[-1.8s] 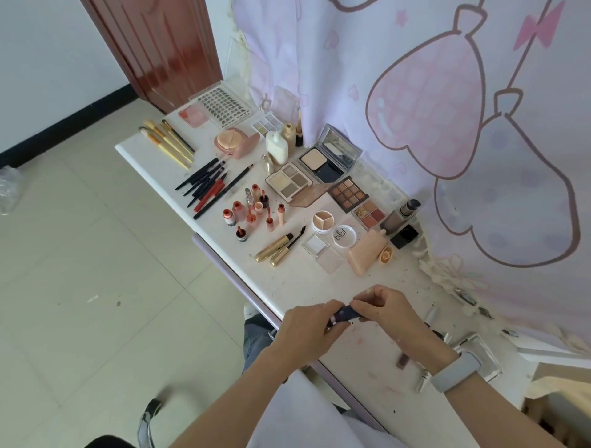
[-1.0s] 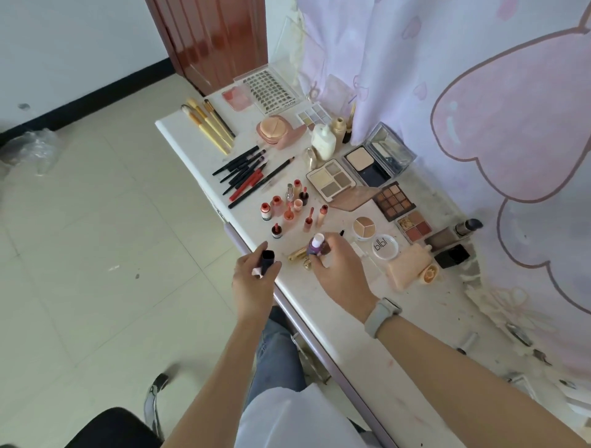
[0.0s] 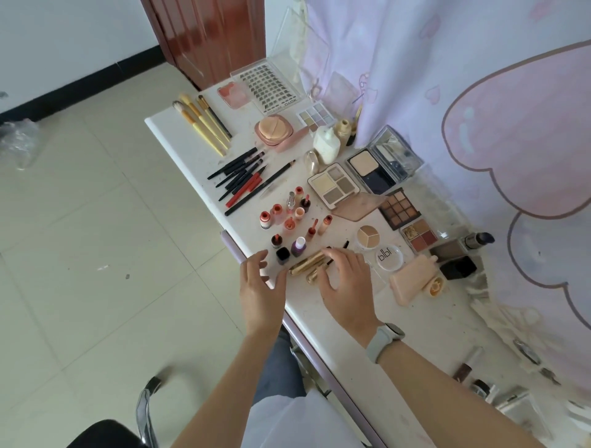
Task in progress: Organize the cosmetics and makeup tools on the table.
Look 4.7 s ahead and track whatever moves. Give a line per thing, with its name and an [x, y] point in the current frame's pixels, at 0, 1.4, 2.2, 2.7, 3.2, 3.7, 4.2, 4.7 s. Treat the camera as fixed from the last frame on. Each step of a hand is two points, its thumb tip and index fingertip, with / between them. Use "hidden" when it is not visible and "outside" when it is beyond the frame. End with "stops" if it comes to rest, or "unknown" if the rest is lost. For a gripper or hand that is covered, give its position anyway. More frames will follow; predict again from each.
reddish-brown lip gloss tube: [463, 372] [450, 376] [399, 343] [391, 373] [423, 390] [463, 435] [415, 341] [418, 352]
red lip gloss wand with white handle: [475, 356] [481, 349] [437, 358] [437, 395] [474, 429] outside outside [486, 386]
left hand: [284, 271]/[269, 253] [404, 351]/[392, 310] [357, 306]/[357, 315] [344, 311]/[333, 343] [392, 358]/[399, 342] [410, 360]/[411, 379] [366, 334]/[376, 335] [380, 337]/[379, 329]
right hand: [323, 269]/[323, 253] [468, 339]/[475, 331] [428, 334]/[422, 341] [423, 355]/[411, 345] [446, 378]/[429, 376] [494, 418]/[476, 417] [474, 427]/[463, 413] [422, 354]/[421, 354]

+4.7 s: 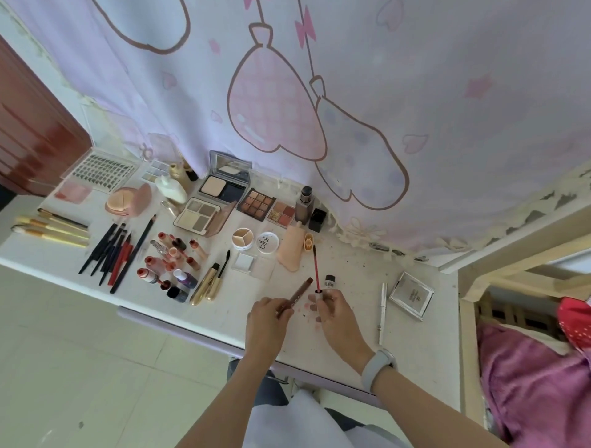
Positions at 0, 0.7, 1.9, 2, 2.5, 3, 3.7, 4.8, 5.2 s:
reddish-brown lip gloss tube: [297, 295] [310, 294] stops
red lip gloss wand with white handle: [318, 285] [330, 290] [306, 295] stops
small pale lip tint bottle: [329, 286] [329, 286] [329, 286] [329, 286] [299, 304] [272, 321] [236, 334] [107, 296] [128, 290]
black lip tint applicator cap: [330, 279] [330, 279] [330, 279] [330, 279] [333, 266] [276, 322] [255, 328] [145, 312] [157, 303]
left hand: [290, 305]/[289, 300] [299, 309]/[294, 295] [292, 337]/[279, 311] [292, 337]/[276, 310] [286, 324]/[274, 296] [274, 306]/[276, 309] [231, 317]/[240, 333] [136, 299]/[136, 290] [147, 293]/[148, 283]
right hand: [316, 296]/[314, 296] [331, 298]/[332, 299] [349, 288]/[350, 272] [356, 284]/[355, 259] [343, 274]/[344, 265] [285, 298]/[290, 314] [256, 326]/[244, 308] [153, 314]/[161, 308] [156, 304]/[167, 298]

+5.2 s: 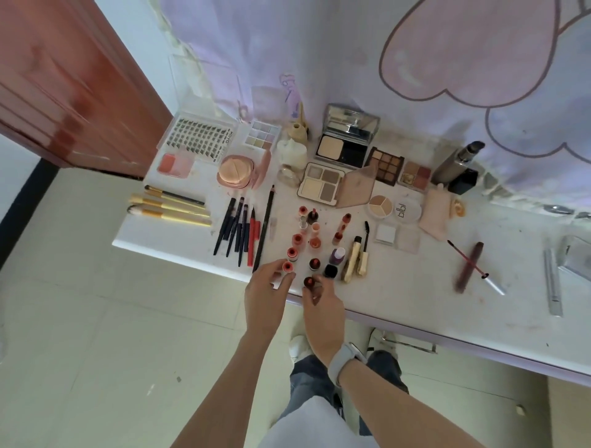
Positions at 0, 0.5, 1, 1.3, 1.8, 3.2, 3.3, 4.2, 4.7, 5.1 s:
slim silver mascara tube: [551, 272] [551, 272] [551, 272] [551, 272] [551, 272] [511, 287] [502, 288] [470, 312] [463, 294] [467, 267]
mascara wand with silver handle: [555, 303] [555, 303] [555, 303] [555, 303] hidden [482, 304] [473, 309] [451, 338] [442, 314] [433, 315]
left hand: [292, 272]/[288, 261] [291, 272]/[287, 263] [293, 273]/[286, 261] [291, 290]/[281, 273] [468, 310]/[442, 272] [492, 296]/[496, 291] [479, 300]/[485, 302] [445, 306]/[455, 356] [440, 296]/[427, 292] [416, 313]/[426, 319]
right hand: [305, 283]/[309, 276] [309, 295]/[308, 296] [311, 281]/[307, 289] [318, 303]/[316, 313] [543, 303]/[534, 300] [508, 256]/[490, 273] [497, 259]/[485, 275] [462, 294]/[460, 291] [469, 282]/[453, 280] [476, 255]/[468, 254]

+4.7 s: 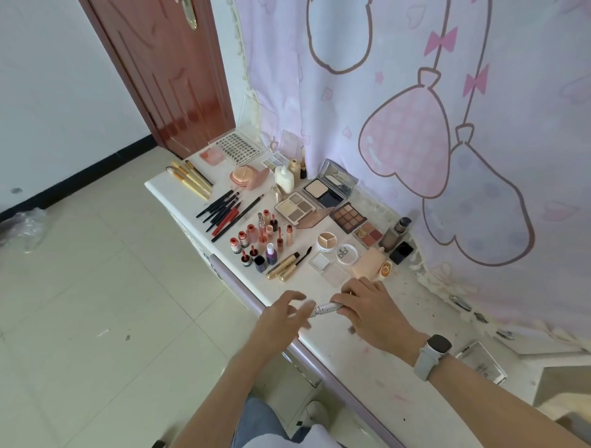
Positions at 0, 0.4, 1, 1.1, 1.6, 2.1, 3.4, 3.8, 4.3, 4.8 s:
slim silver mascara tube: [329, 308] [352, 300] [320, 271] [309, 272] [300, 276] stops
mascara wand with silver handle: [307, 314] [303, 316] [279, 284] [277, 283] [284, 284] stops
square silver powder compact: [481, 364] [481, 364] [481, 364] [481, 364] [481, 364] [481, 364] [404, 343] [382, 341] [363, 343] [370, 335]
left hand: [313, 301]/[310, 300] [294, 312]/[301, 323] [282, 290]/[279, 282] [280, 287]/[276, 279] [288, 289]/[284, 282] [285, 307]/[276, 293] [398, 369]/[382, 312] [384, 346]/[372, 307] [354, 294]/[355, 321] [384, 349]/[374, 308]
right hand: [340, 303]/[334, 302] [366, 296]/[361, 294] [312, 281]/[313, 279] [304, 282]/[305, 277] [298, 283]/[296, 278] [315, 292]/[314, 276] [416, 332]/[394, 327] [396, 335]/[383, 333] [369, 339]/[358, 343] [390, 320]/[365, 347]

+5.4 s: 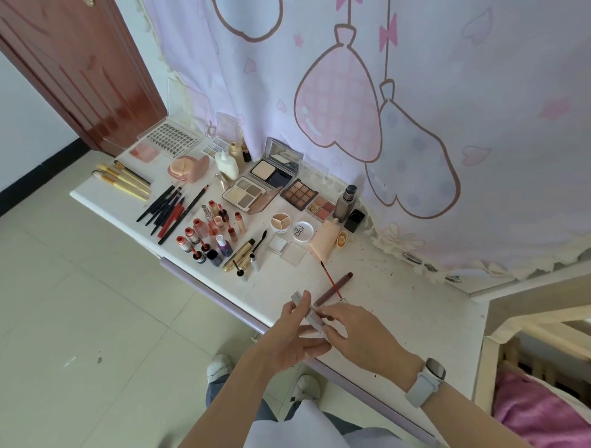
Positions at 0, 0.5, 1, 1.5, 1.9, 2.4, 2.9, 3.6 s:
square silver powder compact: [310, 314] [308, 315] [311, 310] [312, 313] [308, 304] [298, 301] [301, 298] [293, 282]
left hand: [314, 295]/[316, 303] [307, 292]/[311, 302] [312, 289]/[313, 304] [299, 286]/[321, 319] [306, 297]/[300, 301] [276, 294]/[263, 281] [284, 325]/[291, 300] [281, 331]/[283, 292]
right hand: [321, 320]/[312, 302] [314, 321]/[305, 303] [325, 314]/[315, 299] [315, 309]/[312, 296] [321, 298]/[326, 311] [322, 295]/[324, 308] [319, 292]/[322, 300] [317, 285]/[324, 294]

